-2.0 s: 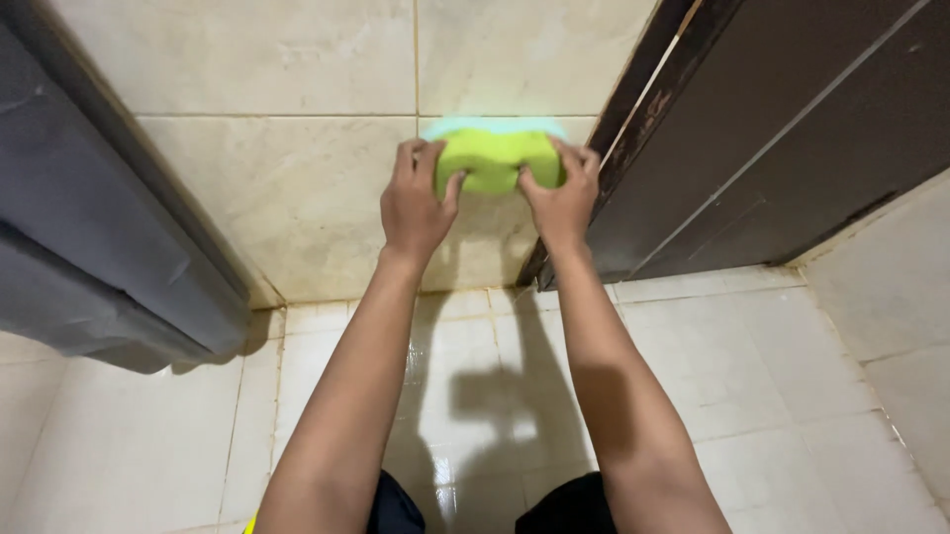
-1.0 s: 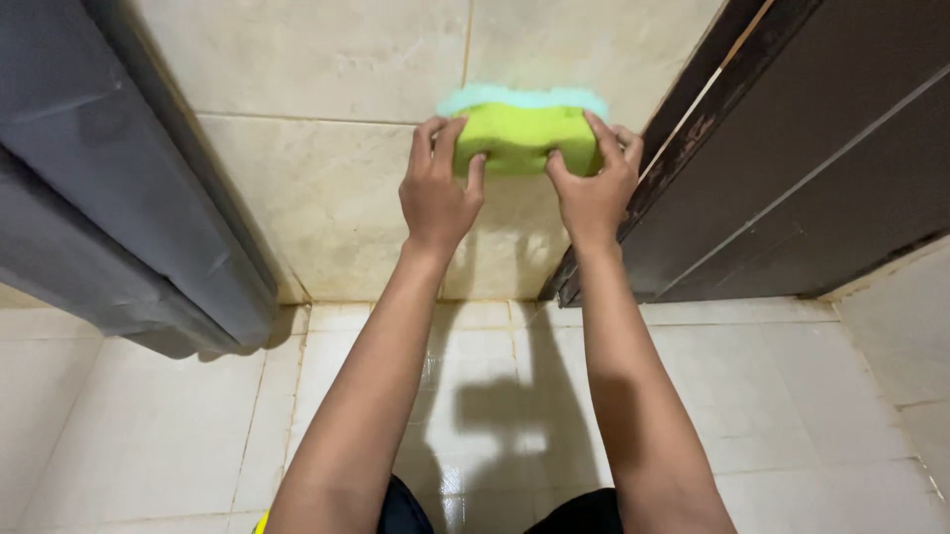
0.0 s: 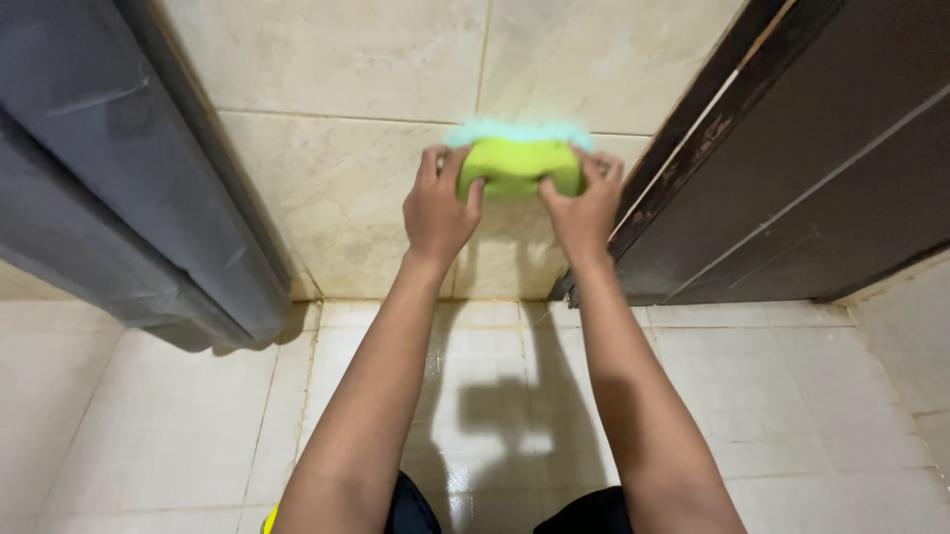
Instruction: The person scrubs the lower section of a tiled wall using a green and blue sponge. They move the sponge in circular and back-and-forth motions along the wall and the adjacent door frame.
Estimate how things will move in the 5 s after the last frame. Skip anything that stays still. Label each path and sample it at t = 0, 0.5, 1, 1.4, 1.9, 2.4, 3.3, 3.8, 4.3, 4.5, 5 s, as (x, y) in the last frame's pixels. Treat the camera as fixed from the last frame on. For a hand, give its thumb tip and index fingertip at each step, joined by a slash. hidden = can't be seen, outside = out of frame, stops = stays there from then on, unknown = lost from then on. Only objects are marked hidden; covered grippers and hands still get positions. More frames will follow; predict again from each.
green and blue sponge: (518, 159) (495, 225) (524, 243) (579, 248) (607, 227) (636, 235) (742, 251) (763, 255) (754, 245) (760, 229) (788, 211)
left hand: (477, 182)/(467, 146) (469, 255)/(460, 225) (500, 269)/(487, 244) (551, 268)/(538, 243) (575, 244)/(567, 221) (602, 262)/(601, 235) (710, 269)/(708, 248) (740, 266)/(749, 245) (714, 267)/(720, 246) (719, 240)/(726, 216) (760, 219)/(768, 198)
right hand: (549, 177)/(571, 144) (521, 243)/(537, 208) (539, 264)/(556, 233) (595, 268)/(619, 244) (627, 251)/(652, 226) (656, 259)/(680, 230) (755, 262)/(775, 234) (765, 286)/(784, 263) (767, 269)/(785, 244) (775, 250)/(800, 227) (799, 235)/(827, 213)

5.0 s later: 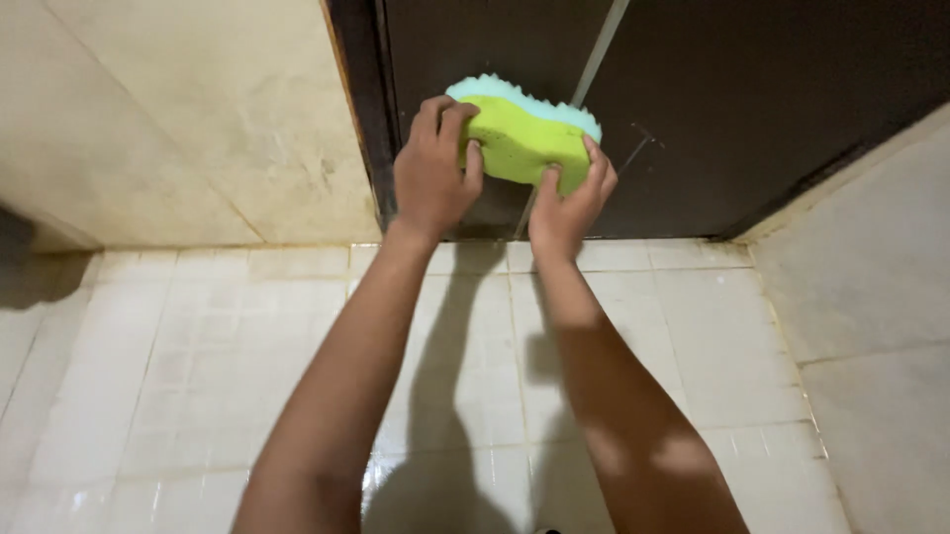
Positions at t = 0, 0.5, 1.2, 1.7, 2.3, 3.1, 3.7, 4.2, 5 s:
green and blue sponge: (522, 132) (481, 40) (471, 52) (452, 30) (524, 45) (574, 61) (513, 48) (516, 58) (512, 93)
left hand: (473, 144)/(470, 109) (456, 108)/(399, 66) (444, 105)/(395, 78) (430, 78)/(350, 29) (483, 75)/(435, 21) (549, 81)/(502, 28) (485, 73)/(437, 16) (489, 79)/(445, 22) (491, 112)/(452, 63)
right hand: (556, 169)/(586, 136) (531, 35)/outside (499, 79)/(530, 0) (486, 67)/outside (561, 67)/(626, 0) (588, 90)/(663, 28) (537, 79)/(589, 25) (539, 91)/(590, 36) (534, 119)/(573, 68)

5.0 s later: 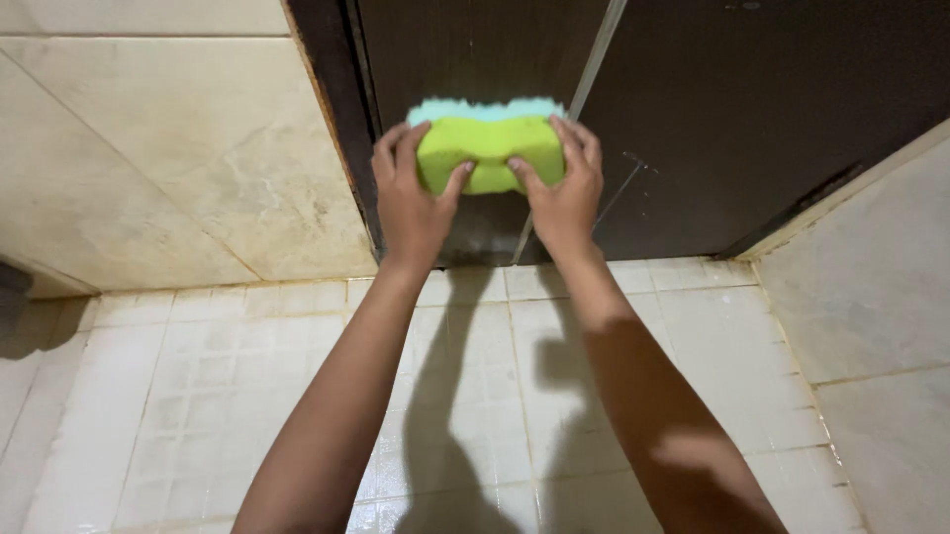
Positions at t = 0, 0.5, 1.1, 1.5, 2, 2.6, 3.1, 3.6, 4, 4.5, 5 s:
green and blue sponge: (487, 147) (488, 100) (484, 152) (492, 109) (492, 99) (489, 123) (489, 126) (481, 173) (483, 220) (493, 162) (542, 144)
left hand: (467, 166)/(426, 124) (468, 131)/(431, 78) (468, 173)/(446, 133) (469, 135)/(442, 89) (470, 124)/(441, 77) (473, 151)/(447, 106) (468, 148)/(442, 104) (457, 204)/(443, 157) (467, 240)/(460, 200) (470, 183)/(450, 142) (517, 174)/(499, 129)
right hand: (512, 168)/(547, 120) (522, 132)/(552, 82) (515, 165)/(534, 119) (522, 126)/(548, 76) (522, 121)/(552, 73) (518, 141)/(542, 97) (520, 138)/(542, 97) (506, 194)/(520, 156) (507, 235)/(515, 204) (522, 179)/(533, 145) (575, 156)/(592, 118)

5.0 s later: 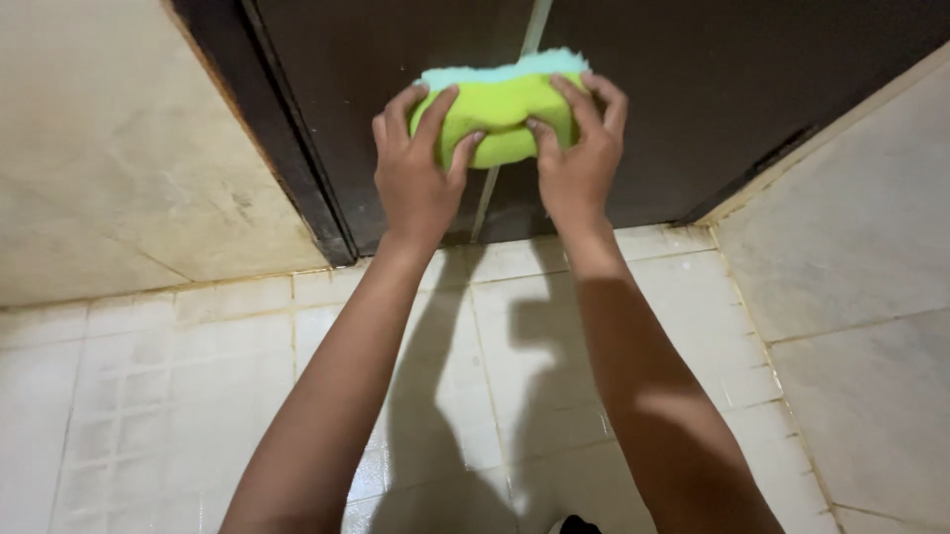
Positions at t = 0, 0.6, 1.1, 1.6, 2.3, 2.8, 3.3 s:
green and blue sponge: (500, 108) (536, 104) (515, 75) (465, 64) (451, 80) (448, 102) (483, 92)
left hand: (477, 141)/(454, 93) (517, 132)/(496, 87) (494, 107)/(471, 57) (438, 95)/(408, 41) (426, 104)/(391, 50) (424, 130)/(397, 76) (459, 120)/(434, 70)
right hand: (536, 120)/(550, 79) (570, 114)/(591, 72) (550, 93)/(579, 45) (497, 84)/(527, 29) (486, 104)/(503, 60) (481, 126)/(496, 79) (517, 106)/(534, 63)

